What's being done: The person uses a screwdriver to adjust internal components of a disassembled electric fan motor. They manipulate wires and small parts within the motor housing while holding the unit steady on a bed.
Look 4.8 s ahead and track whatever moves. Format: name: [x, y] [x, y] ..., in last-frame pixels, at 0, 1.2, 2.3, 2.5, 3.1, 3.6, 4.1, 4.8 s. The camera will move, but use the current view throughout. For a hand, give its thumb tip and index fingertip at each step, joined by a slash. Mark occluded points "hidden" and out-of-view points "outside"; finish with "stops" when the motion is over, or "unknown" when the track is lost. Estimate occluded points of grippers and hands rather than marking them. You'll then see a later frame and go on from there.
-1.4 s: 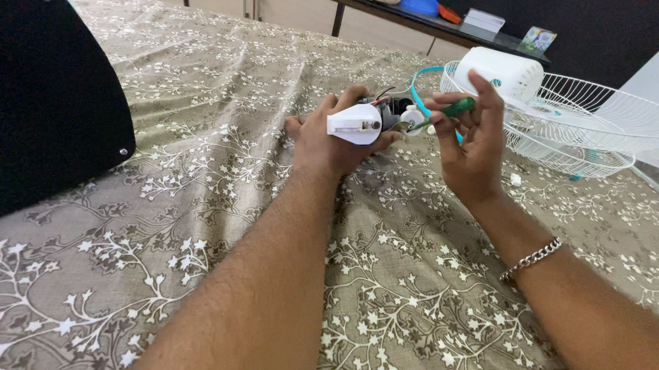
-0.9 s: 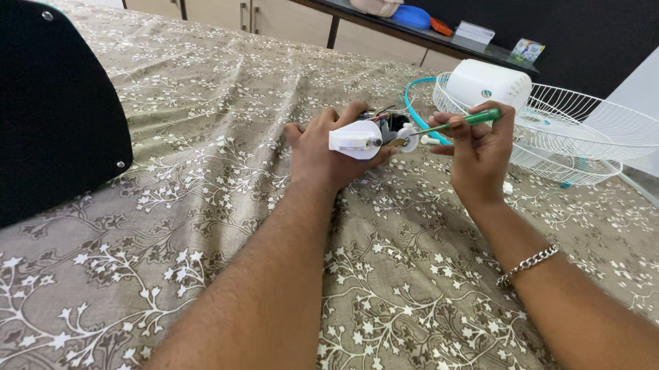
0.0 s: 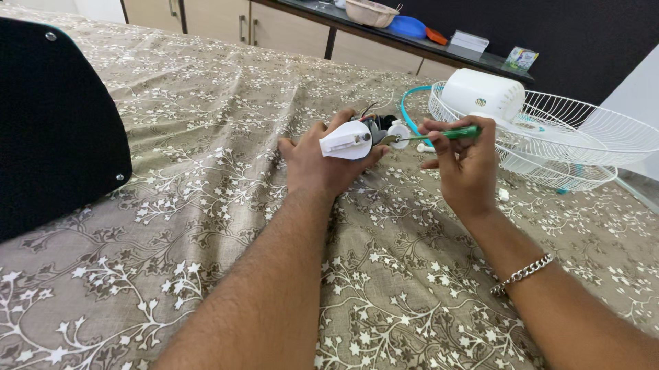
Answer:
fan motor with white mounting bracket: [371, 135] [369, 132] [359, 142] [361, 139] [347, 145] [339, 145] stops
green-handled screwdriver: [440, 135] [432, 134] hidden hidden hidden [395, 170] [424, 175] [416, 175]
left hand: [388, 155]/[352, 113] [385, 154]/[351, 115] [374, 131]/[290, 116] [368, 123]/[288, 122] [349, 109]/[307, 116] [336, 114]/[309, 128] [337, 149]/[320, 121] [308, 119]/[301, 118]
right hand: [436, 134]/[452, 124] [421, 133]/[434, 123] [380, 168]/[393, 127] [374, 172]/[395, 136] [373, 187]/[367, 154] [398, 178]/[397, 160] [401, 172]/[405, 167] [386, 173]/[389, 165]

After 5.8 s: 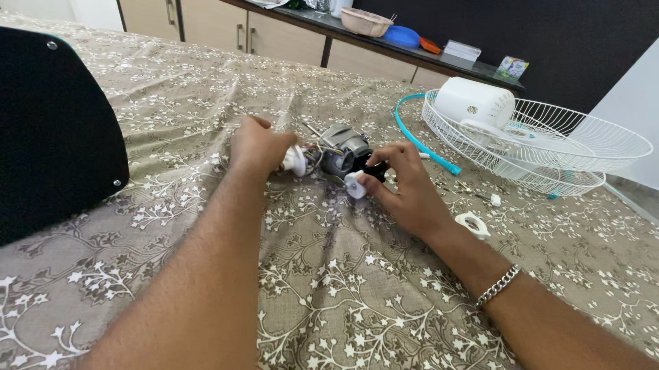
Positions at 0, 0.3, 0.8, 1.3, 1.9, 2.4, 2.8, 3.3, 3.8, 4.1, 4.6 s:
fan motor with white mounting bracket: [343, 156] [345, 155] [345, 153] [341, 156] [339, 156] [342, 159] [342, 150] [330, 148] [332, 147] [338, 146] [345, 142]
white plastic oscillation knob: [423, 155] [423, 155] [423, 155] [423, 155] [423, 155] [423, 155] [423, 155] [423, 155] [423, 155] [418, 154] [394, 139]
left hand: [297, 138]/[265, 128] [319, 149]/[271, 148] [304, 159]/[312, 128] [303, 175]/[302, 133] [296, 162]/[287, 148] [342, 214]/[343, 130] [327, 190]/[323, 125] [321, 186]/[305, 131] [339, 156]/[316, 122] [356, 170]/[339, 141] [363, 170]/[343, 118]
right hand: [361, 181]/[371, 164] [370, 171]/[382, 152] [368, 169]/[374, 147] [361, 182]/[363, 156] [370, 178]/[373, 170] [375, 173]/[383, 161] [373, 176]/[379, 162] [377, 180]/[378, 176] [426, 161]/[421, 150] [416, 162]/[403, 148] [403, 133]/[401, 137]

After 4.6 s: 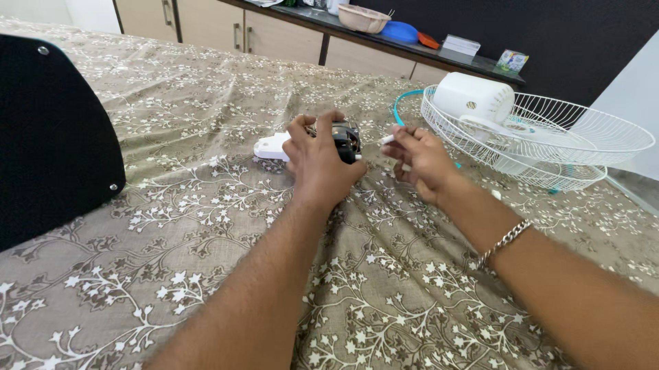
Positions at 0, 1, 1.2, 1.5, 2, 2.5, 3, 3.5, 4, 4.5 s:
white plastic oscillation knob: [388, 139] [368, 165] stops
left hand: [359, 170]/[338, 118] [355, 177]/[354, 144] stops
right hand: [399, 132]/[397, 136] [370, 169]/[366, 164] [380, 153]/[366, 175] [377, 159]/[369, 163] [372, 175]/[371, 155] [381, 172]/[380, 169] [380, 168]/[378, 174] [377, 176]/[373, 168] [376, 173]/[373, 155] [379, 180]/[381, 151]

